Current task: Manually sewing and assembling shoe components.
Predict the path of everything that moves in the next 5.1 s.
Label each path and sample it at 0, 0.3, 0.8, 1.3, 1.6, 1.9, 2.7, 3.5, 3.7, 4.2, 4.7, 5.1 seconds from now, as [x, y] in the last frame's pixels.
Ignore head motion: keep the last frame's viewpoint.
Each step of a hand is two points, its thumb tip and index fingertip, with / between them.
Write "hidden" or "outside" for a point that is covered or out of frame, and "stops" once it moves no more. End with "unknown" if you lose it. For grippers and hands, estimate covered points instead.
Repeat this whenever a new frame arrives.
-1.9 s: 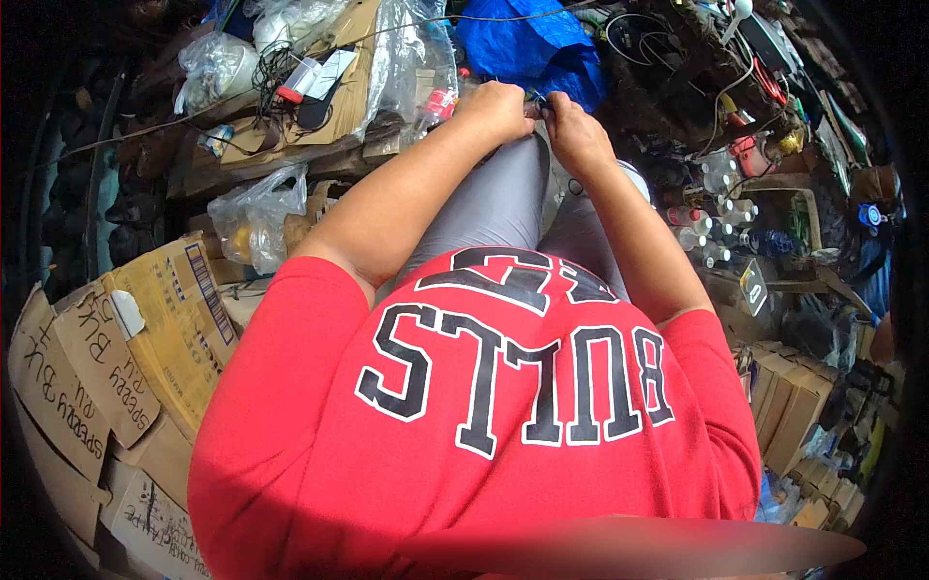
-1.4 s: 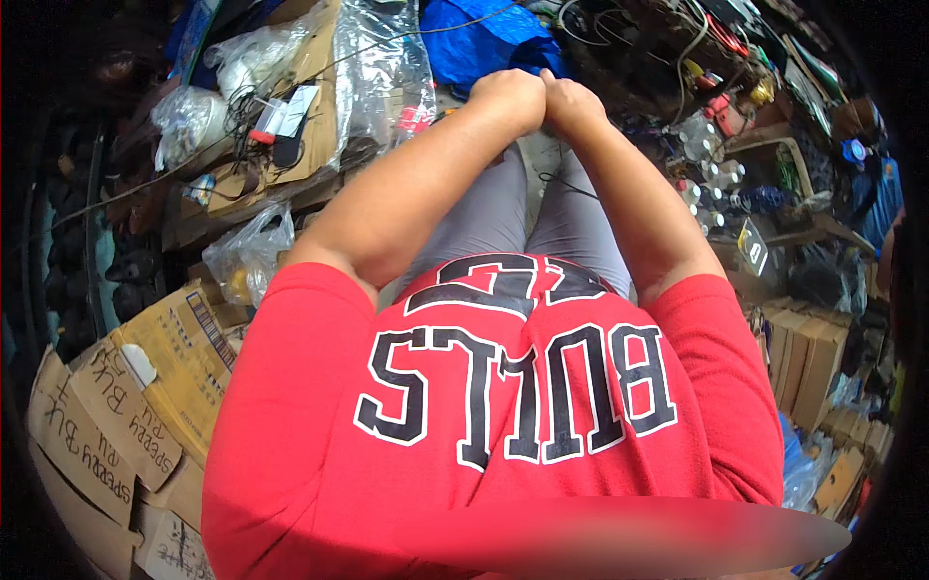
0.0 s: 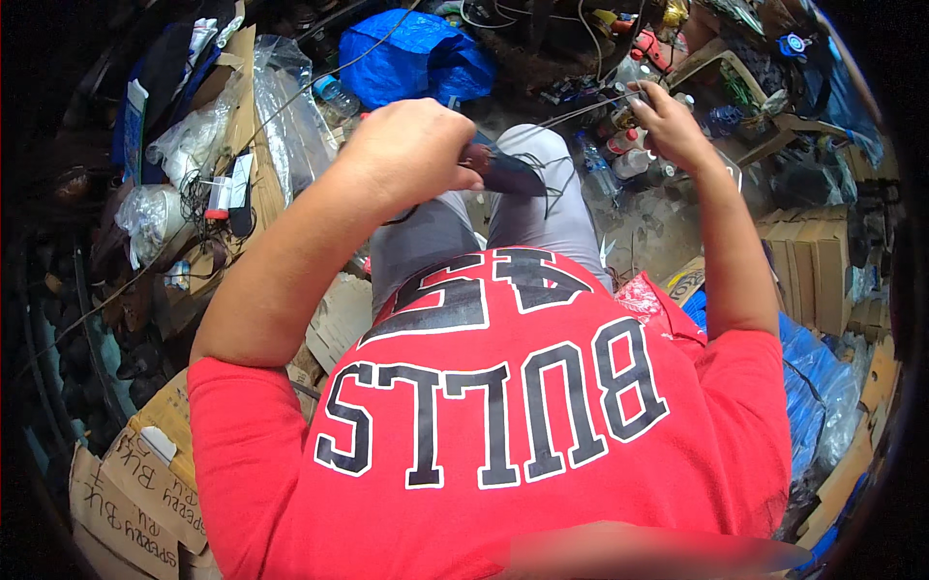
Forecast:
dark leather shoe upper: [496, 167] [607, 195] [366, 233] [497, 135] [486, 135] [480, 130] [504, 105] [513, 100] [518, 102] [566, 140] [433, 209] [364, 111]
stitching awl: [639, 99] [630, 111] [613, 137] [590, 170] [514, 161] [512, 161] [533, 125] [547, 143] [546, 143] [664, 102] [635, 103] [605, 106]
long dark sewing thread: [566, 119] [611, 119] [516, 255] [559, 207] [575, 241] [572, 236] [555, 215] [560, 214] [559, 214] [584, 230] [561, 215] [535, 176]
left hand: [473, 187]/[455, 152] [577, 209]/[568, 191] [354, 255]/[346, 220] [480, 155]/[471, 118] [476, 160]/[463, 126] [473, 157]/[462, 123] [495, 122]/[485, 97] [500, 123]/[491, 94] [508, 124]/[499, 98] [545, 148]/[533, 129] [380, 204]/[392, 174] [350, 120]/[339, 91]
right hand: [639, 105]/[634, 91] [653, 125]/[658, 127] [738, 222]/[740, 223] [590, 174]/[575, 170] [510, 156]/[496, 167] [505, 150]/[493, 167] [521, 127]/[523, 131] [528, 123]/[523, 138] [528, 119]/[523, 133] [660, 93]/[655, 96] [775, 174]/[768, 174] [694, 277]/[699, 296]

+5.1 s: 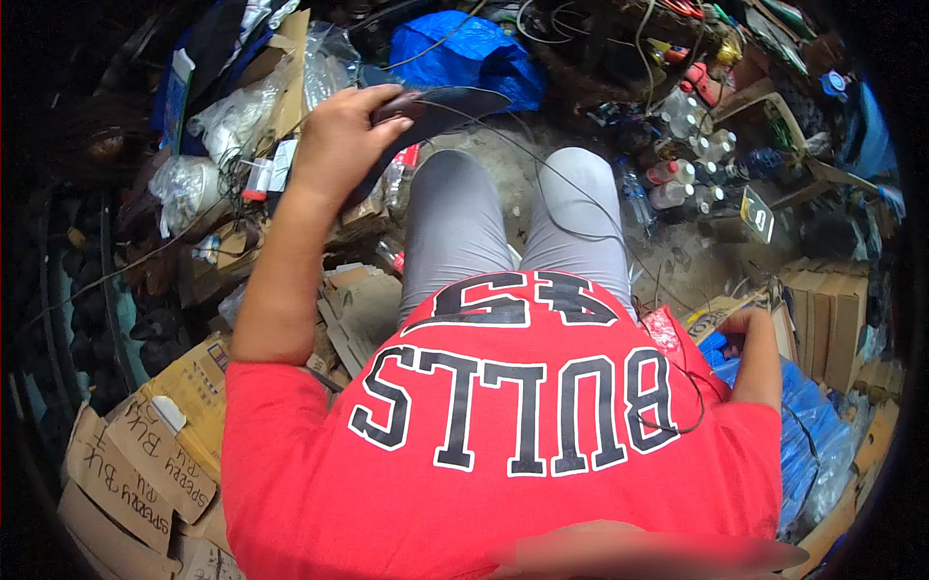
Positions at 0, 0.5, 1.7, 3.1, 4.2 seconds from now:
dark leather shoe upper: [418, 116] [510, 92] [508, 90] [528, 105] [530, 99]
stitching awl: [654, 143] [602, 146] [574, 124] [575, 114] [577, 113]
long dark sewing thread: [573, 196] [585, 206] [581, 201] [587, 205] [587, 209]
left hand: [403, 123]/[394, 93] [481, 128]/[484, 91] [499, 131]/[507, 93] [522, 110]/[516, 87] [523, 109]/[517, 81]
right hand: [714, 317]/[716, 336] [596, 169]/[581, 127] [563, 143]/[544, 118] [565, 125]/[555, 102] [568, 124]/[558, 102]

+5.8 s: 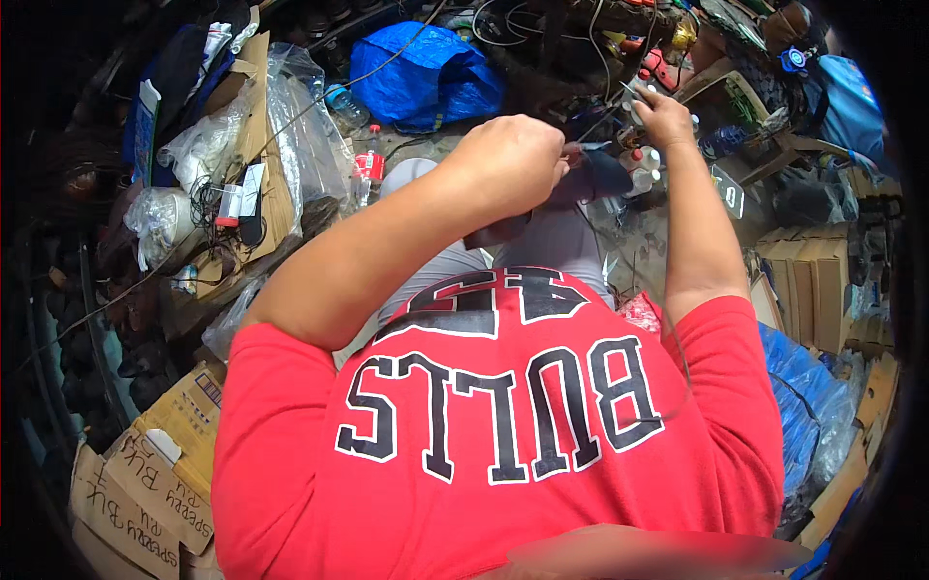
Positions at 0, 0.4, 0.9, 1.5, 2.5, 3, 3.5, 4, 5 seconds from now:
dark leather shoe upper: [578, 177] [495, 269] [371, 177] [383, 168] [430, 204] [434, 210] [435, 209] [431, 215] [439, 195]
stitching awl: [639, 97] [717, 169] [741, 238] [651, 165] [459, 228] [456, 233] [452, 237] [446, 232] [457, 207]
long dark sewing thread: [602, 123] [570, 215] [529, 206] [504, 213] hidden hidden hidden hidden hidden
left hand: [562, 164]/[545, 156] [453, 273]/[465, 244] [332, 193]/[329, 170] [365, 179]/[362, 145] [421, 276]/[427, 249] [435, 262]/[424, 227] [436, 265]/[424, 222] [434, 257]/[420, 215] unknown
right hand: [632, 102]/[634, 85] [715, 173]/[720, 161] [735, 228]/[736, 236] [646, 164]/[641, 155] [460, 236]/[462, 230] [458, 232]/[467, 229] [454, 235]/[465, 229] [445, 230]/[454, 239] [455, 206]/[470, 216]

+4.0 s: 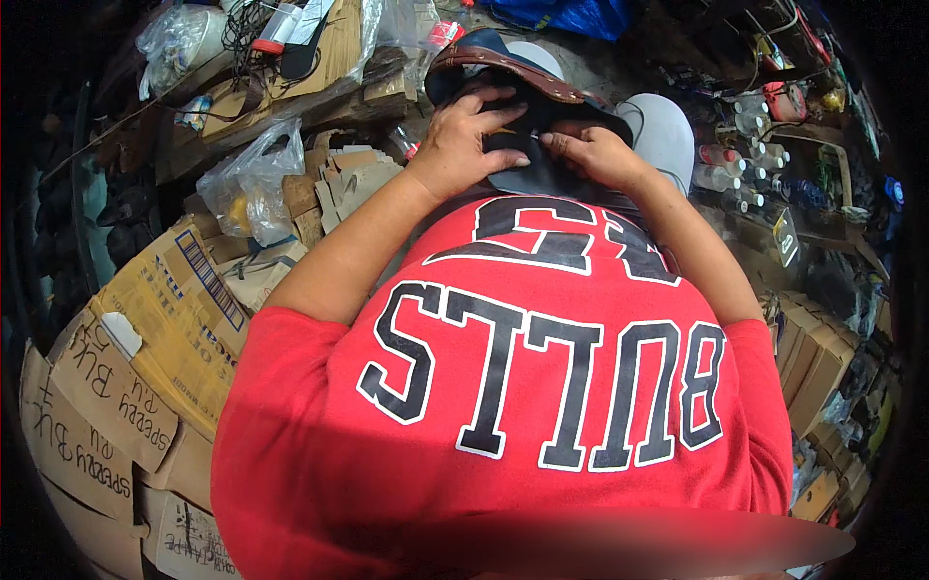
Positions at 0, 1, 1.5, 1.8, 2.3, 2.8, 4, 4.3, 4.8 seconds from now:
dark leather shoe upper: [534, 113] [552, 96] [560, 88] [561, 87] [561, 86] [561, 87] [566, 85] [560, 59] [556, 31]
stitching awl: [541, 138] [566, 117] [564, 120] [564, 120] [565, 118] [573, 121] [587, 124] [607, 113] [604, 40]
right hand: [544, 136]/[544, 149] [566, 115]/[574, 133] [566, 115]/[571, 132] [563, 116]/[571, 133] [562, 114]/[569, 137] [574, 118]/[580, 135] [579, 103]/[578, 125] [597, 82]/[586, 95] [633, 68]/[614, 34]

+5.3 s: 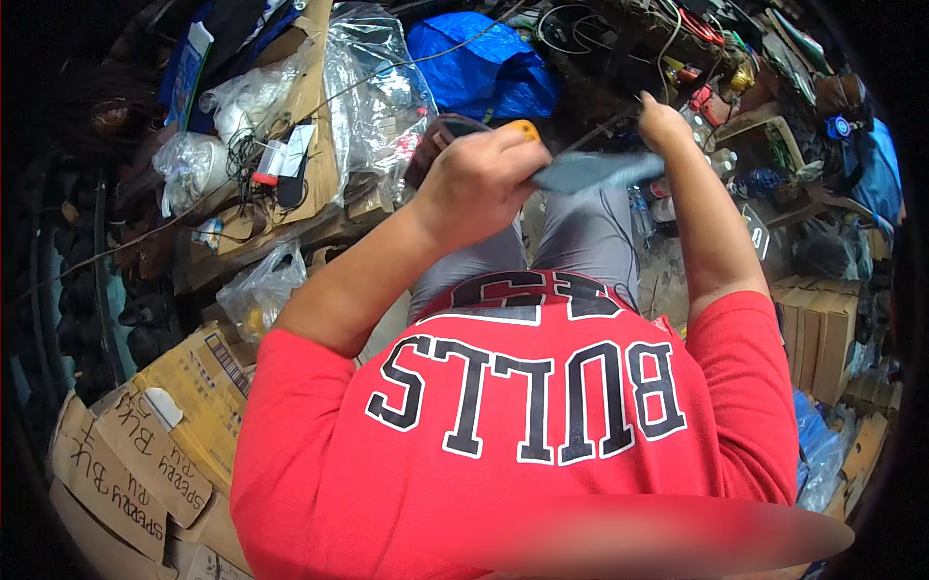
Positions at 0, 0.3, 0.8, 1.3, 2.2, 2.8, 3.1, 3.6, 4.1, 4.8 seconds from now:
dark leather shoe upper: [544, 162] [498, 244] [384, 138] [407, 95] [365, 115] [519, 112] [465, 98] [435, 80] [506, 95] [529, 108]
stitching awl: [642, 101] [676, 159] [711, 241] [728, 303] [659, 172] [630, 153] [613, 142] [701, 192] [659, 140] [725, 132]
long dark sewing thread: [592, 135] [595, 209] [573, 210] [516, 209] [525, 218] [543, 237] [558, 195] [572, 175] [581, 174] [604, 169]
left hand: [516, 180]/[544, 167] [433, 238]/[445, 216] [334, 125]/[339, 107] [355, 72]/[362, 68] [380, 28]/[407, 49] [483, 62]/[492, 60] [420, 53]/[422, 63] [387, 58]/[397, 65] [485, 82]/[478, 74] [503, 95]/[505, 92]
right hand: [650, 114]/[649, 104] [713, 203]/[716, 198] [746, 292]/[748, 285] [722, 299]/[726, 294] [647, 177]/[644, 162] [527, 129]/[517, 127] [594, 152]/[599, 157] [694, 192]/[693, 178] [632, 135]/[631, 119] [694, 117]/[689, 112]

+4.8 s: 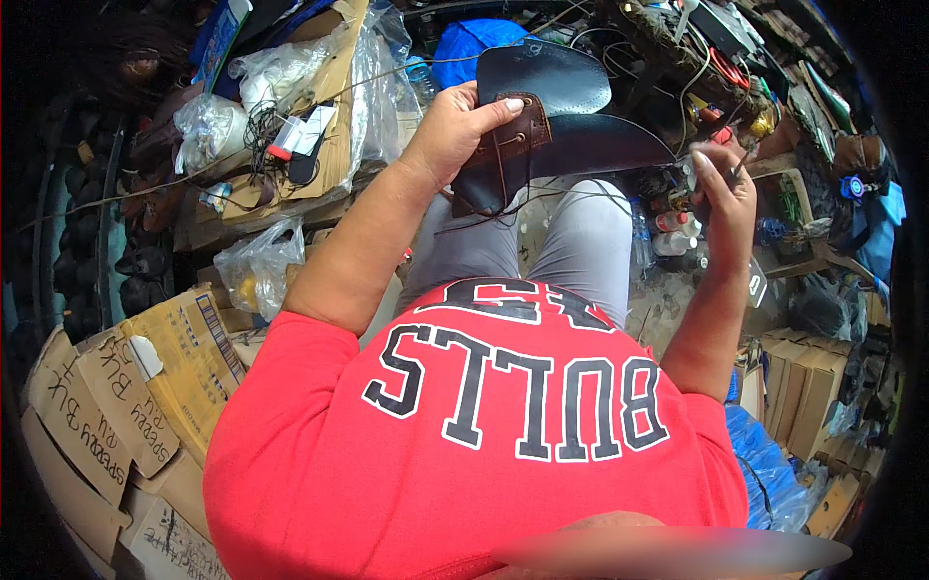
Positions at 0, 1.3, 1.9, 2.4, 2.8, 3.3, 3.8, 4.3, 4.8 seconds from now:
dark leather shoe upper: [544, 123] [486, 100] [518, 117] [535, 138] [527, 144] [521, 152] [528, 164] [530, 168] [540, 149]
stitching awl: [734, 174] [679, 166] [579, 169] [667, 181] [597, 146] [582, 156] [569, 166] [576, 176] [585, 189]
long dark sewing thread: [610, 193] [582, 203] [531, 184] [601, 191] [560, 204] [615, 198] [539, 160] [549, 150] [561, 139]
left hand: [521, 106]/[524, 105] [485, 99]/[483, 90] [498, 105]/[496, 94] [525, 108]/[513, 100] [528, 118]/[517, 109] [518, 130]/[499, 115] [526, 136]/[512, 122] [537, 141]/[530, 137] [532, 114]/[531, 108]
right hand: [706, 155]/[702, 150] [668, 115]/[663, 113] [540, 142]/[557, 154] [645, 135]/[641, 142] [561, 154]/[571, 142] [707, 181]/[702, 183] [552, 155]/[559, 164] [547, 162]/[552, 168] [570, 165]/[575, 161]

